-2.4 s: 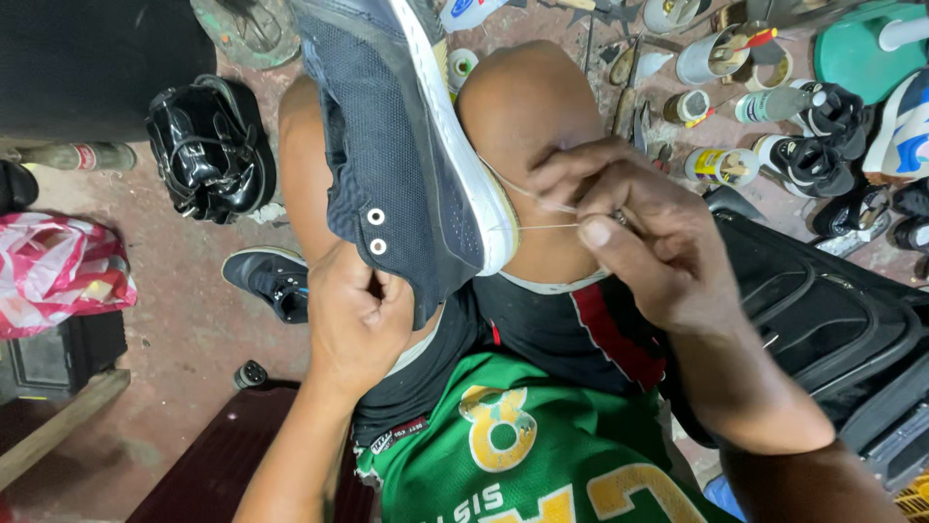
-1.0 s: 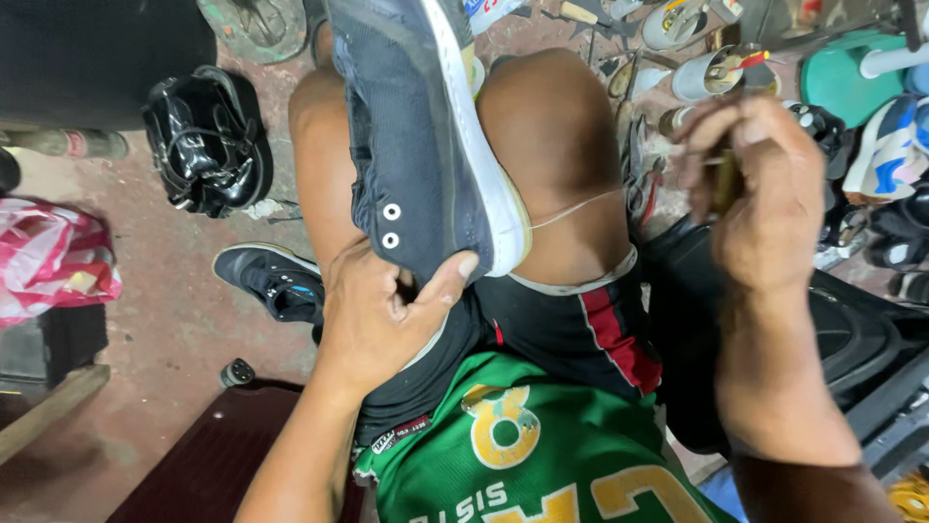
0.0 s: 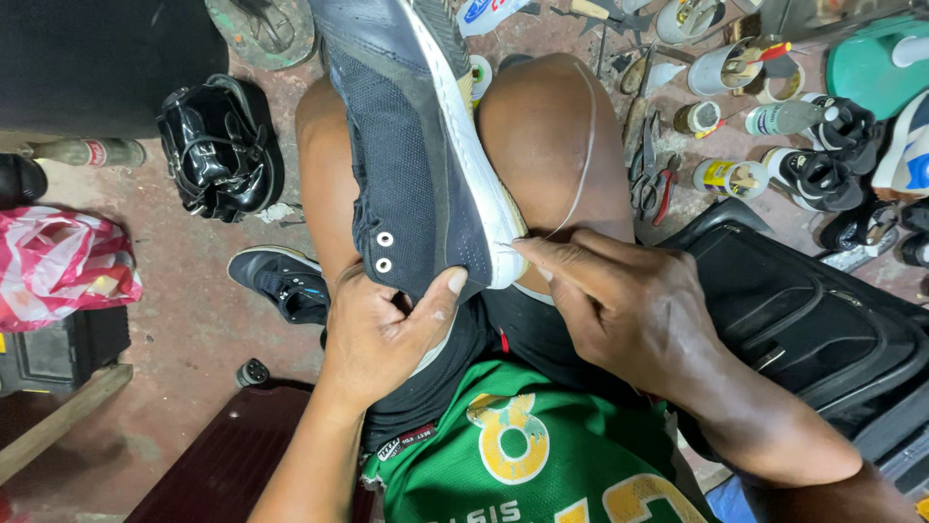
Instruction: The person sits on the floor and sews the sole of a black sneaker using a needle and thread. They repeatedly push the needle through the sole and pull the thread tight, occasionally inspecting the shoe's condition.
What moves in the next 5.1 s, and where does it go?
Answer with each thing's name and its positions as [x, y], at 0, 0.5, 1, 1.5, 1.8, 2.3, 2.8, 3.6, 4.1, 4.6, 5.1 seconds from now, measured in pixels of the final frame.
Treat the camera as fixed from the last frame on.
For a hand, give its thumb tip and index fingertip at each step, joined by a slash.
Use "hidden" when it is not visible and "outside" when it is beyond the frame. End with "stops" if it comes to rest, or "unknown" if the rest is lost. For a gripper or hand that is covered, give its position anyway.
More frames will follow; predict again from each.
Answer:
black sneaker with white sole: [414, 153] [412, 151] [401, 159] [457, 132] [449, 141] [420, 151] [422, 168] [420, 165] [444, 145] [441, 149] [423, 166]
sewing awl with brass-colored handle: [559, 269] [516, 234] [547, 232] [579, 230] [564, 229] [539, 242] [534, 243] [618, 233] [598, 234] [606, 262] [586, 308]
white thread: [588, 153] [588, 153] [588, 153] [379, 266] [398, 280] [573, 124] [572, 131] [566, 195] [570, 191] [584, 174] [540, 308]
left hand: [458, 282]/[454, 267] [464, 271]/[453, 251] [453, 275]/[443, 263] [315, 315]/[265, 277] [328, 313]/[325, 312] [416, 257]/[417, 224] [412, 280]/[422, 270] [409, 276]/[403, 265] [489, 323]/[493, 309] [499, 288]/[510, 253] [539, 321]/[530, 208]
right hand: [559, 267]/[526, 241] [546, 266]/[507, 233] [512, 253]/[519, 240] [552, 229]/[540, 216] [535, 232]/[528, 220] [527, 244]/[529, 226] [535, 259]/[533, 243] [568, 241]/[621, 221] [575, 257]/[627, 251] [545, 297]/[564, 215] [537, 322]/[541, 307]

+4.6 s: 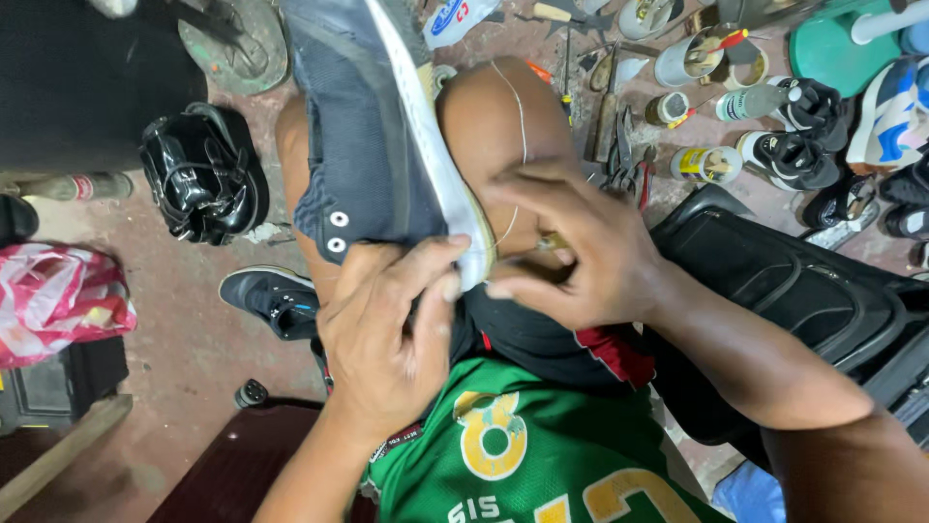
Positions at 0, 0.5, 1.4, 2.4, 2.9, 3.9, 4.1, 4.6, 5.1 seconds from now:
black sneaker with white sole: [380, 145] [368, 163] [366, 158] [378, 166] [381, 167] [367, 173] [362, 167] [377, 176] [371, 168]
sewing awl with brass-colored handle: [552, 243] [537, 288] [529, 267] [503, 253] [564, 237] [474, 233] [459, 207] hidden hidden
white thread: [523, 160] [495, 292] [514, 166] [283, 270] [491, 174] [437, 259] [420, 244] [432, 250] [525, 218]
left hand: [445, 272]/[449, 236] [493, 303]/[463, 193] [441, 313]/[410, 271] [253, 305]/[256, 317] [385, 288]/[376, 291] [382, 292]/[402, 232] [398, 283]/[403, 279] [387, 293]/[404, 251] [412, 274]/[411, 255]
right hand: [498, 281]/[508, 201] [492, 305]/[495, 291] [533, 263]/[514, 232] [434, 293]/[454, 204] [502, 278]/[490, 156] [428, 217]/[458, 241] [410, 178]/[438, 206] [457, 199]/[471, 215] [595, 197]/[579, 199]

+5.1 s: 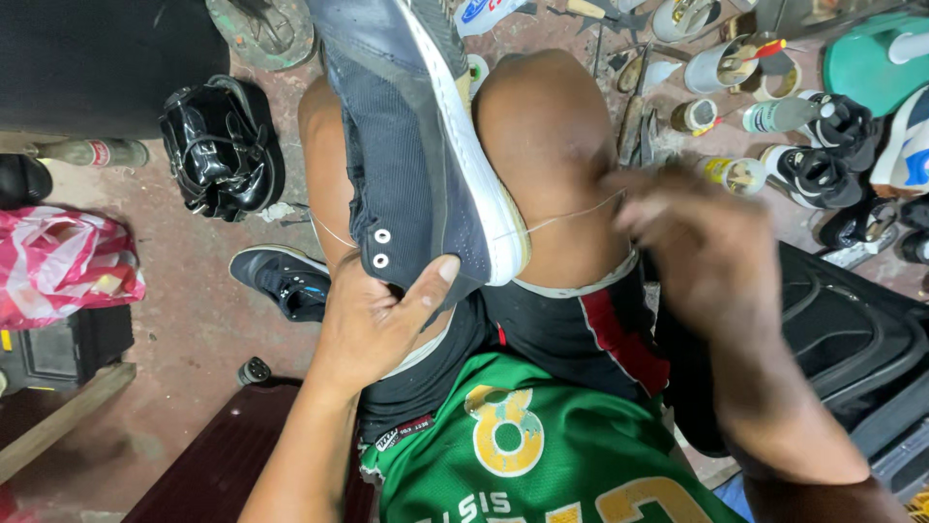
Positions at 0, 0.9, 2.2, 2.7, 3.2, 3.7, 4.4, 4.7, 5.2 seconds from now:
black sneaker with white sole: [414, 153] [404, 150] [458, 137] [482, 119] [472, 125] [423, 153] [422, 162] [420, 157] [416, 166]
sewing awl with brass-colored handle: hidden [556, 257] [580, 224] [597, 214] [592, 217] [555, 226] [552, 229] [528, 240] [529, 234]
white thread: [569, 215] [579, 163] [390, 275] [363, 266] [388, 278] [394, 277] [394, 233] [564, 141] [560, 144]
left hand: [449, 264]/[448, 244] [442, 274]/[443, 262] [289, 320]/[317, 330] [148, 322]/[198, 331] [333, 288]/[225, 234] [348, 184]/[322, 188] [377, 239]/[396, 224] [397, 255]/[428, 199] [414, 256]/[430, 196]
right hand: [644, 198]/[625, 199] [552, 260]/[516, 232] [545, 223]/[541, 211] [572, 214]/[567, 211] [563, 217]/[553, 212] [512, 227]/[523, 209] [512, 233]/[528, 221] [519, 240]/[526, 232] [541, 255]/[528, 241]

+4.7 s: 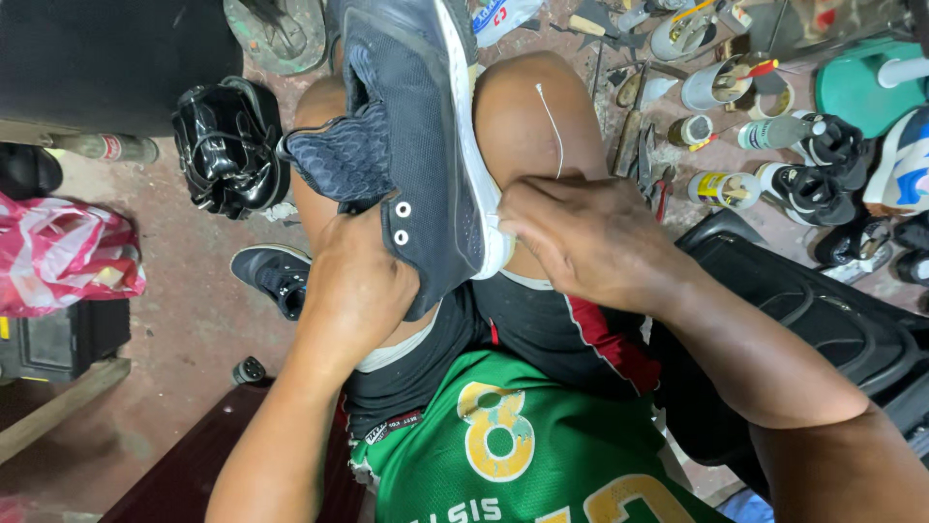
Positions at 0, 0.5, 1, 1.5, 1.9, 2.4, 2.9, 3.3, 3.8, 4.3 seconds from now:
sewing awl with brass-colored handle: [520, 228] [521, 223] [522, 218] [590, 213] [569, 222] [569, 242] [594, 241] [606, 259] [540, 261] [538, 252]
white thread: [556, 134] [552, 137] [544, 141] [548, 200] [548, 194] [541, 154] [534, 213] [542, 248] [512, 243] [541, 175]
left hand: [392, 241]/[424, 188] [409, 243]/[427, 186] [425, 246]/[437, 222] [410, 269]/[396, 282] [508, 239]/[506, 205] [482, 265]/[484, 231] [470, 261]/[509, 189] [475, 253]/[507, 186] [523, 300]/[496, 175] [535, 295]/[484, 167]
right hand: [511, 228]/[517, 220] [532, 243]/[519, 228] [521, 223]/[566, 215] [572, 227]/[629, 230] [549, 238]/[598, 233] [525, 257]/[540, 213] [544, 274]/[555, 225] [574, 266]/[578, 256] [507, 260]/[516, 247] [669, 170]/[656, 152]

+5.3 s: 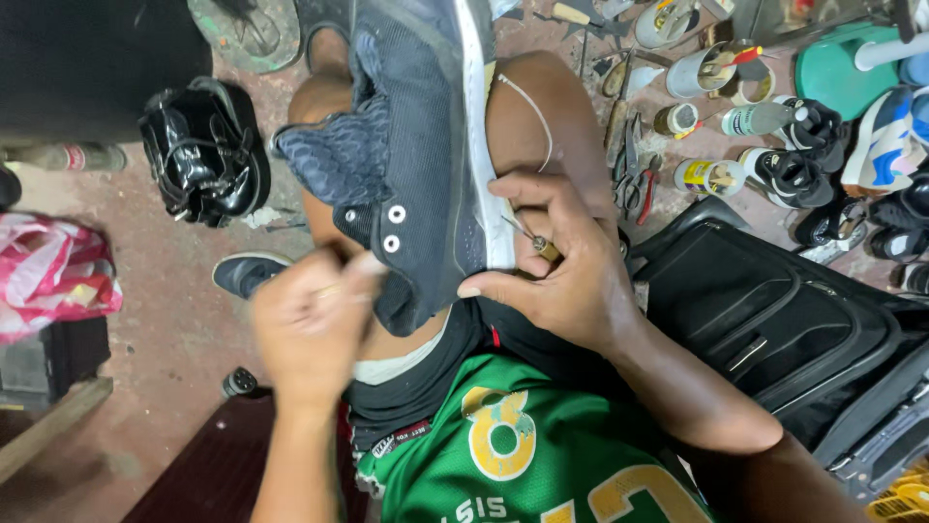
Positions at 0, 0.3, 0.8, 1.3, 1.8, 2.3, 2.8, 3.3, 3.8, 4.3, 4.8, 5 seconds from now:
black sneaker with white sole: [428, 153] [427, 154] [427, 159] [422, 159] [418, 161] [421, 162] [416, 160] [428, 163] [413, 166] [408, 162] [417, 165] [422, 159]
sewing awl with brass-colored handle: [540, 244] [541, 245] [542, 247] [631, 247] [593, 244] [594, 240] [595, 234] [597, 228] [613, 273] [574, 276] [522, 237] [500, 222]
white thread: [341, 283] [341, 269] [537, 131] [537, 131] [540, 241] [473, 241] [483, 222] [546, 198] [572, 211] [572, 211] [572, 211] [525, 230]
left hand: [368, 276]/[326, 320] [227, 273]/[216, 291] [401, 267]/[401, 266] [409, 268]/[409, 267] [404, 265]/[389, 275] [427, 271]/[435, 252] [423, 275]/[427, 258] [459, 299]/[436, 239] [443, 282]/[447, 261] [441, 284]/[439, 268] [450, 283]/[451, 253] [453, 283]/[449, 264]
right hand: [466, 287]/[497, 190] [469, 287]/[497, 187] [470, 289]/[495, 192] [559, 270]/[558, 149] [565, 251]/[574, 246] [481, 204]/[501, 227] [512, 164]/[517, 175] [609, 156]/[589, 198] [578, 257]/[559, 235] [545, 259]/[513, 238] [545, 267]/[507, 232] [527, 258]/[508, 236]

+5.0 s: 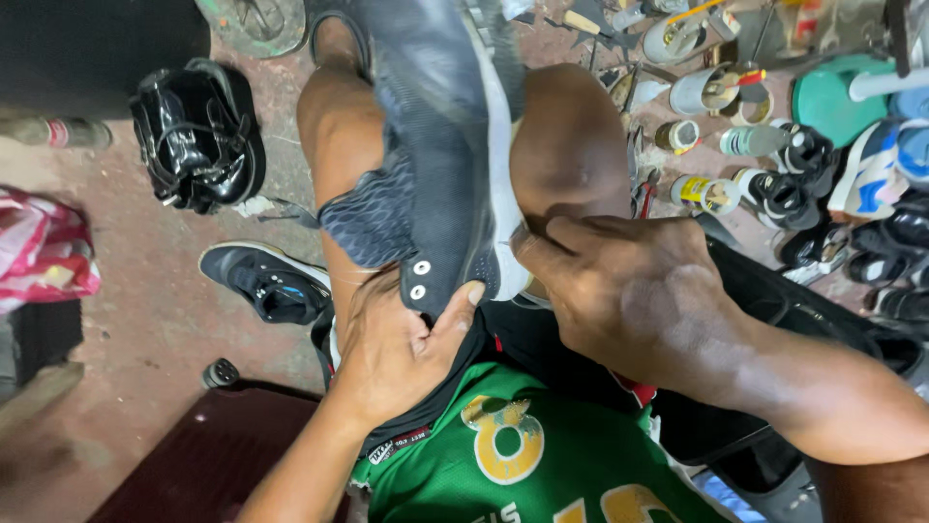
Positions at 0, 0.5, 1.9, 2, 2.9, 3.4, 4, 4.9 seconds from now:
black sneaker with white sole: [447, 167] [460, 154] [460, 166] [457, 160] [451, 174] [467, 167] [459, 176] [457, 180]
sewing awl with brass-colored handle: [525, 237] [568, 249] [544, 243] [541, 241] [598, 224] [589, 237] [649, 279] [570, 296]
white thread: [541, 242] [423, 283] [558, 317] [558, 318] [557, 216] [543, 240] [559, 322] [369, 290]
left hand: [472, 294]/[468, 274] [371, 314]/[382, 291] [423, 277]/[438, 252] [426, 285]/[455, 246] [435, 277]/[460, 258] [534, 293]/[538, 273] [513, 273]/[516, 262] [544, 330]/[555, 205]
right hand: [550, 274]/[533, 251] [529, 249]/[540, 236] [538, 247]/[540, 238] [542, 252]/[542, 242] [549, 250]/[616, 229] [577, 254]/[613, 256] [585, 305]/[596, 255] [531, 295]/[532, 274]

